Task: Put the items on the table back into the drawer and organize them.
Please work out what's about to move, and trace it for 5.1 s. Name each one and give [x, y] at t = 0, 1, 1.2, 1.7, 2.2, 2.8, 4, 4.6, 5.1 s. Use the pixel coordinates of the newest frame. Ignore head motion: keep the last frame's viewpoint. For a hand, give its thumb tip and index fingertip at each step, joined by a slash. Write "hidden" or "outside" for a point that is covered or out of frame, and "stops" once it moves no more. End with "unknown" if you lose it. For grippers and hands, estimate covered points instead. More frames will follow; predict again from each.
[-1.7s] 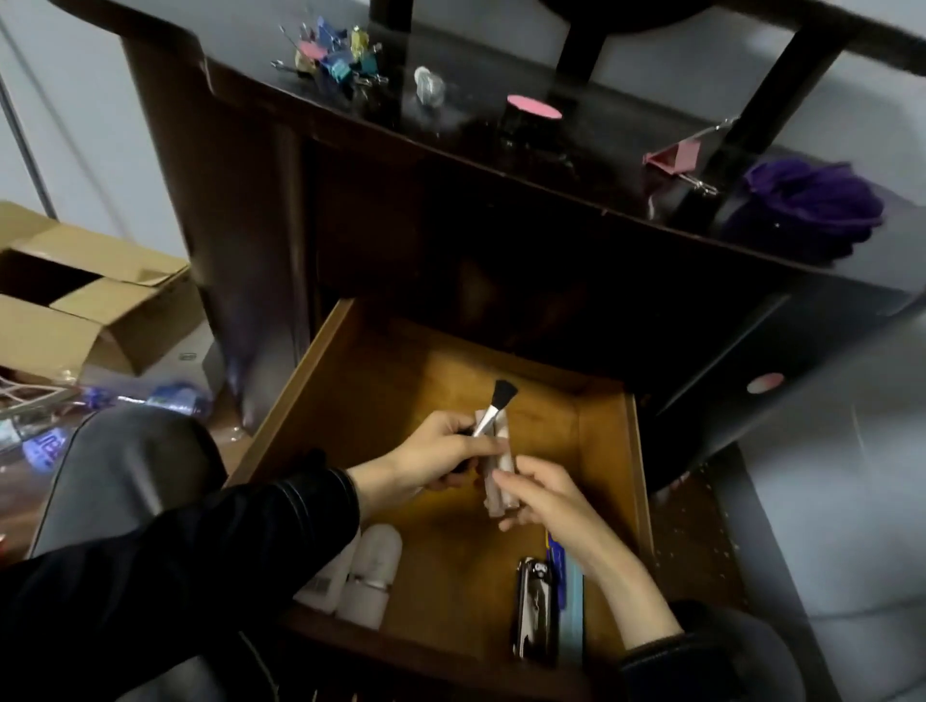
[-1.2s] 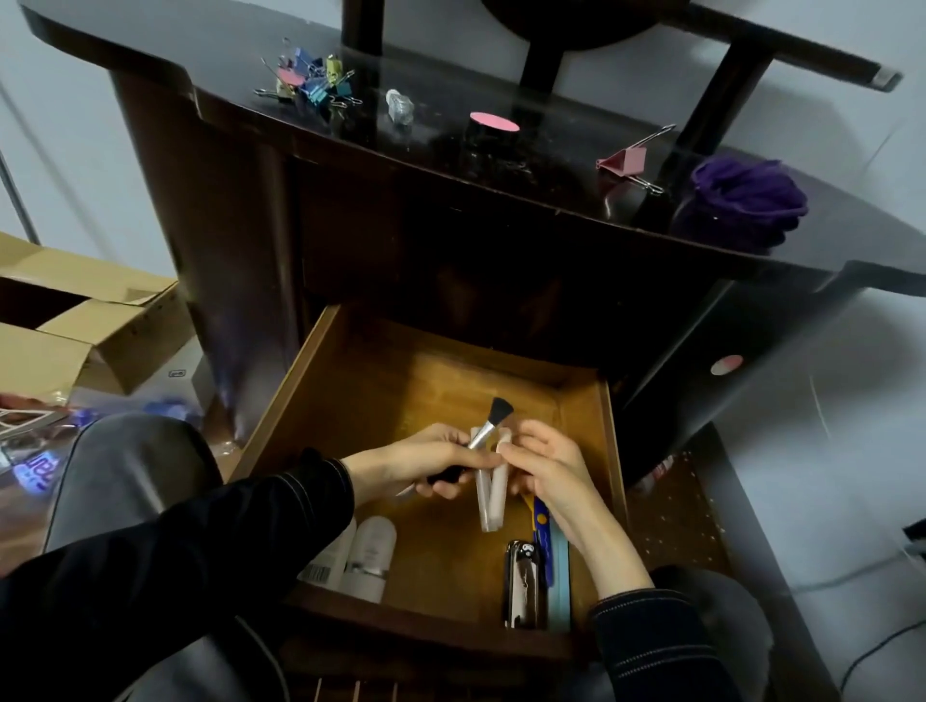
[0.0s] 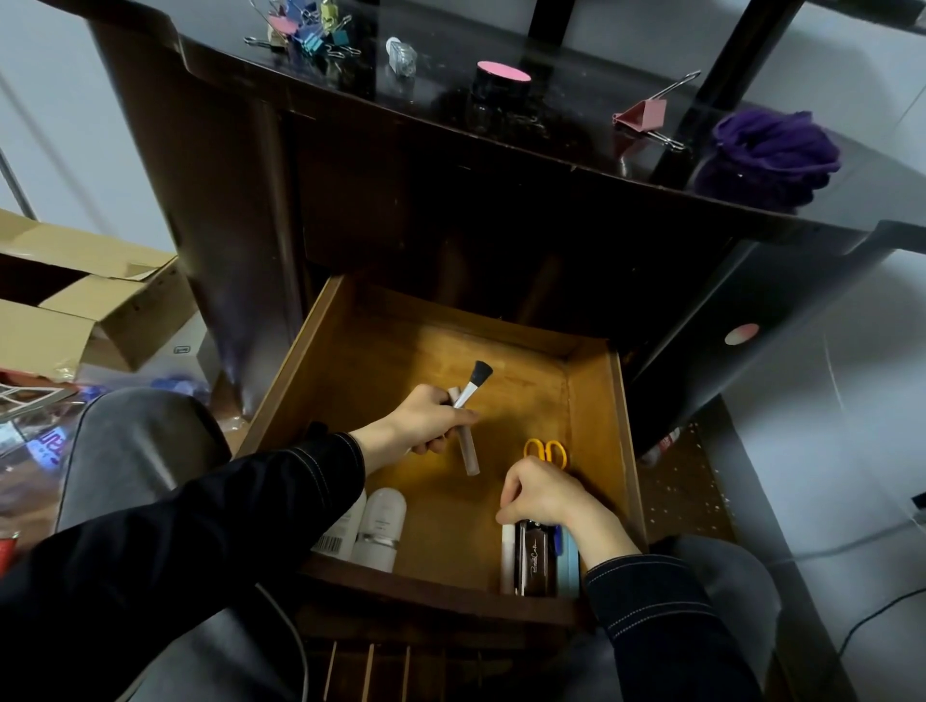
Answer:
slim pale pink cosmetic stick: [464, 437] [488, 452] [483, 465] [493, 508] [495, 554] stops
black and silver makeup brush: [462, 400] [481, 415] [481, 420] [461, 415] [462, 413] [493, 437] [485, 544] stops
beige tube with black cap: hidden [430, 452] [429, 458] [418, 455] [419, 455] [438, 468] [433, 468] [451, 479] [466, 528]
left hand: [479, 413]/[462, 422] [496, 428]/[487, 433] [496, 437]/[491, 446] [475, 428]/[468, 435] [472, 430]/[467, 437] [491, 443]/[497, 452] [439, 443]/[457, 424] [462, 448]/[464, 438] [479, 484]/[474, 477]
right hand: [496, 515]/[502, 512] [506, 417]/[502, 400] [503, 422]/[499, 413] [488, 464]/[494, 460] [486, 518]/[494, 515] [515, 418]/[514, 400] [475, 516]/[481, 492] [481, 477]/[490, 487] [489, 480]/[499, 494]

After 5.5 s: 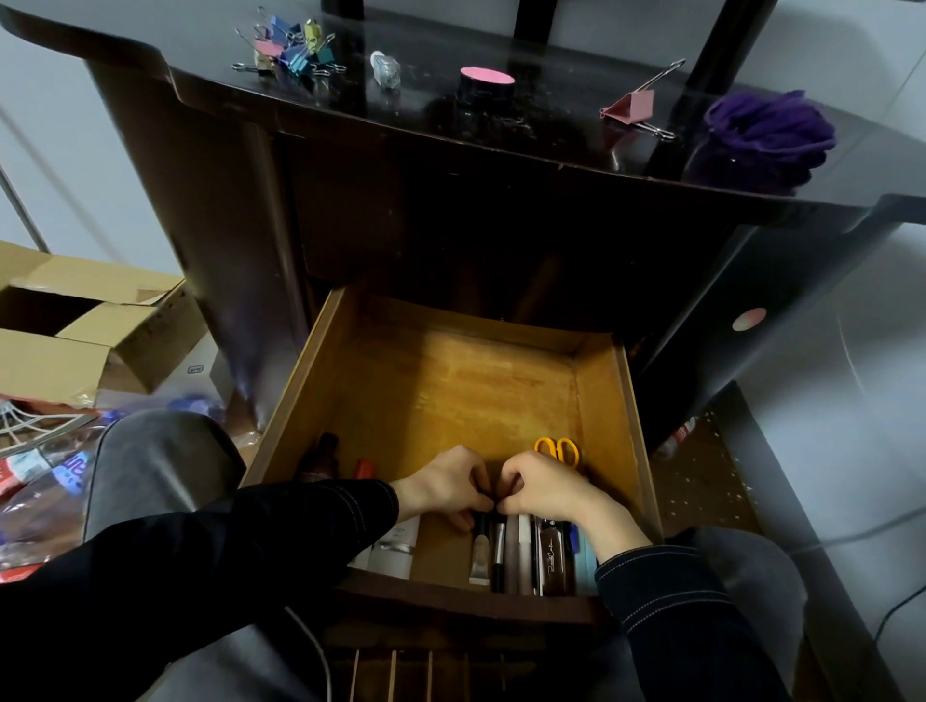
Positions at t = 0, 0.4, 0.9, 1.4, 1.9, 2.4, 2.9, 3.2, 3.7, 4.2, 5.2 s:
bunch of small colorful binder clips: [294, 48] [294, 48] [294, 48] [294, 48] [294, 48] [294, 48] [294, 48] [331, 54] [333, 56] [331, 62] [414, 50]
small clear bottle with white cap: [385, 68] [385, 68] [385, 68] [385, 68] [385, 68] [385, 68] [385, 68] [385, 68] [384, 65] [469, 78] [471, 66]
left hand: [489, 504]/[485, 495] [486, 519]/[480, 504] [489, 529]/[481, 518] [484, 534]/[480, 515] [484, 491]/[472, 481] [480, 245]/[479, 253] [352, 56]/outside [368, 66]/[338, 37] [345, 56]/[347, 56] [364, 67]/[357, 64] outside/[424, 15]
right hand: [499, 508]/[507, 503] [501, 509]/[506, 504] [502, 510]/[500, 501] [503, 511]/[498, 501] [506, 461]/[503, 467] [552, 175]/[541, 142] [487, 120]/[479, 127] [475, 120]/[477, 118] [372, 76]/[361, 58] [468, 81]/[466, 87] [471, 48]/[485, 73]

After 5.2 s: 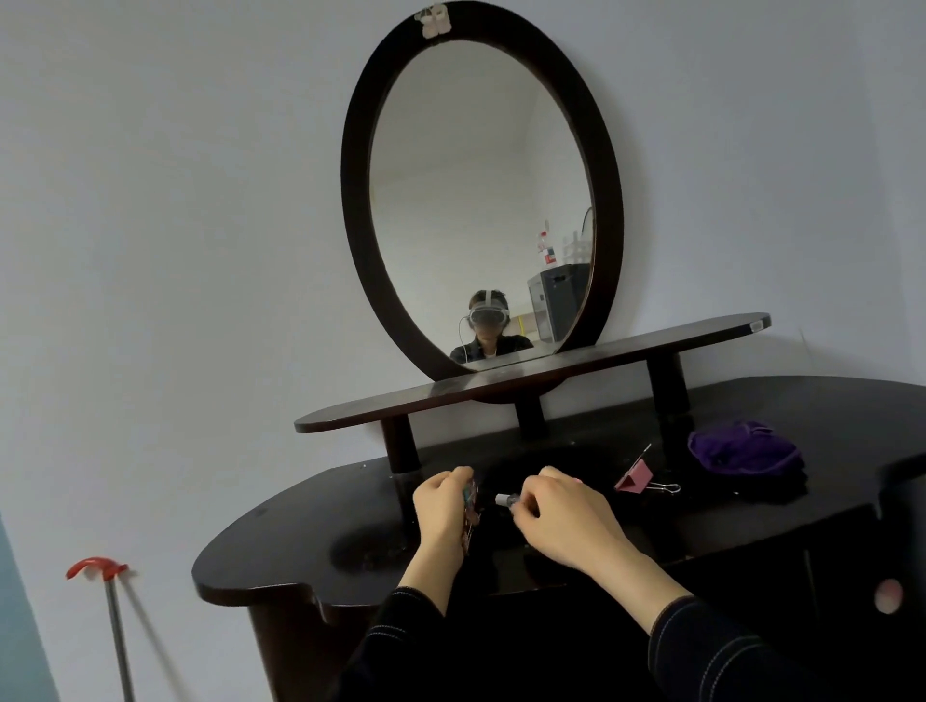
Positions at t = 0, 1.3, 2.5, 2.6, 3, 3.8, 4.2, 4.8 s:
bunch of small colorful binder clips: [470, 507] [495, 497] outside outside outside outside outside outside
small pink binder clip: hidden [507, 482] outside outside outside outside outside outside
small pink binder clip: hidden [510, 507] outside outside outside outside outside outside
left hand: [470, 474]/[471, 489] [491, 470]/[504, 459] outside outside outside outside outside outside
right hand: [509, 498]/[524, 507] [505, 485]/[511, 462] outside outside outside outside outside outside

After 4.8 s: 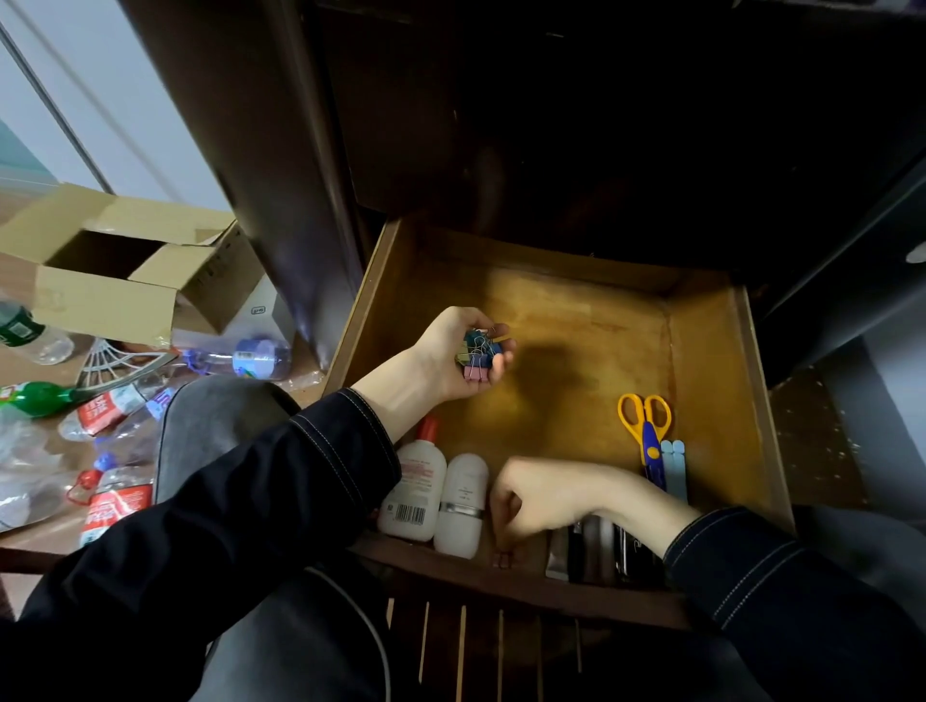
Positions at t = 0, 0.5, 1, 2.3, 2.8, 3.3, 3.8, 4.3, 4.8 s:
bunch of small colorful binder clips: [479, 355] [480, 355] [507, 377] [491, 365] stops
small pink binder clip: [476, 373] [475, 374] [488, 396] [552, 370] [542, 444] [532, 515] [526, 551] [523, 560] [523, 558]
left hand: [495, 333]/[507, 335] [494, 335]/[509, 337] [523, 355]/[542, 366] [514, 345]/[523, 347] [505, 341]/[516, 342] stops
right hand: [503, 535]/[504, 535] [503, 538]/[502, 543] [557, 350]/[550, 353] [523, 381]/[527, 375] [528, 459]/[538, 469] [523, 503]/[531, 514] [539, 529]/[533, 536] [540, 531]/[527, 540] [534, 533]/[529, 545]

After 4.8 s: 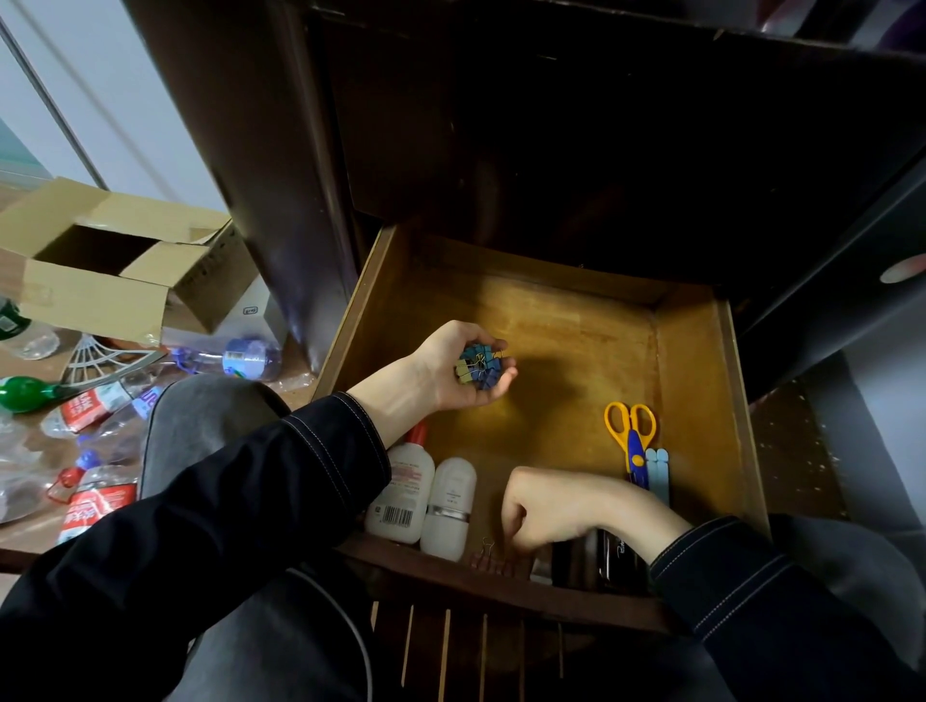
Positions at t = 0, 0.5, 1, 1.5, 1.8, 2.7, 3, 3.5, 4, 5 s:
bunch of small colorful binder clips: [479, 366] [480, 364] [480, 365] [478, 364] [478, 363] [503, 396] [505, 397] [496, 390] [488, 383] [487, 375]
small teal binder clip: hidden hidden hidden hidden hidden [510, 380] [518, 367] [520, 384] [535, 392] [487, 548]
left hand: [498, 347]/[508, 348] [496, 346]/[508, 347] [496, 346]/[508, 347] [497, 345]/[507, 346] [495, 345]/[507, 346] [519, 358]/[529, 383] [518, 359]/[533, 386] [526, 377]/[530, 385] [506, 365]/[525, 374] [493, 359]/[520, 363]
right hand: [519, 538]/[514, 549] [506, 531]/[522, 540] [491, 536]/[497, 544] [516, 540]/[519, 545] [520, 536]/[523, 547] [518, 384]/[515, 370] [532, 371]/[522, 363] [531, 382]/[528, 373] [545, 382]/[537, 376] [495, 524]/[502, 526]

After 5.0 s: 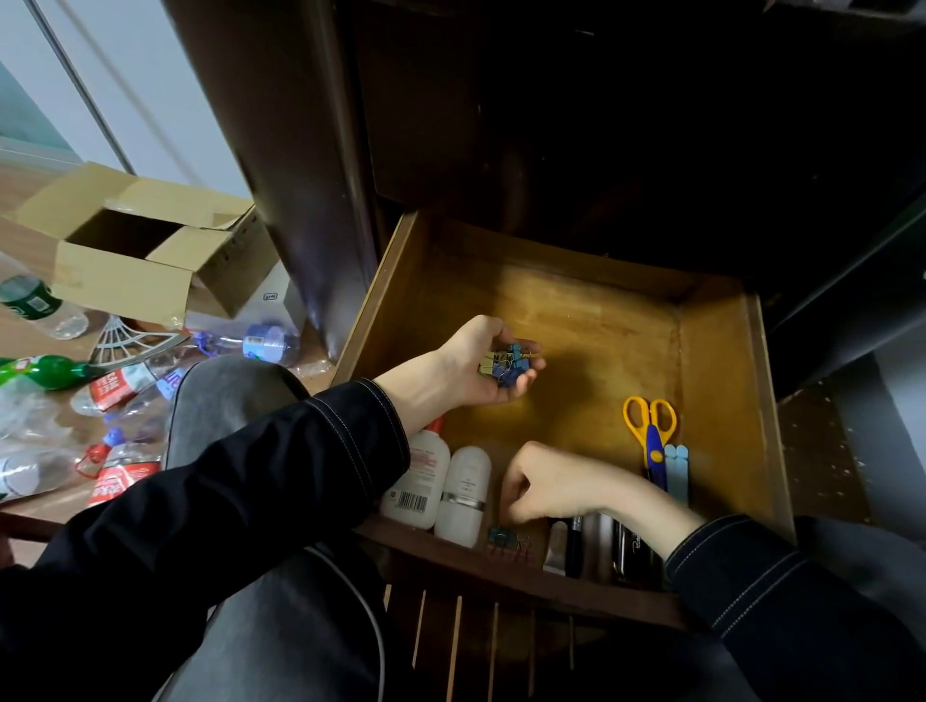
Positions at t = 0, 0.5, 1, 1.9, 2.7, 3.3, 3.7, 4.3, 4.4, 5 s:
bunch of small colorful binder clips: [505, 365] [505, 364] [516, 378] [513, 376] [508, 367] [506, 364] [506, 364] [505, 364] [506, 365] [520, 393]
small teal binder clip: [515, 353] [516, 350] [537, 364] [542, 357] [558, 354] [534, 516] [523, 539] stops
left hand: [511, 348]/[538, 354] [506, 350]/[538, 352] [523, 370]/[536, 372] [532, 359]/[545, 375] [520, 360]/[535, 359] [516, 354]/[530, 353] [517, 355]/[531, 355] [517, 355]/[531, 355] [515, 354]/[531, 355] [538, 348]/[552, 383]
right hand: [510, 514]/[516, 515] [505, 483]/[520, 498] [550, 365]/[543, 346] [557, 359]/[549, 362] [566, 357]/[565, 368] [538, 501]/[537, 506] [531, 518]/[527, 520] [534, 522]/[526, 526] [532, 524]/[526, 526] [548, 372]/[540, 365]

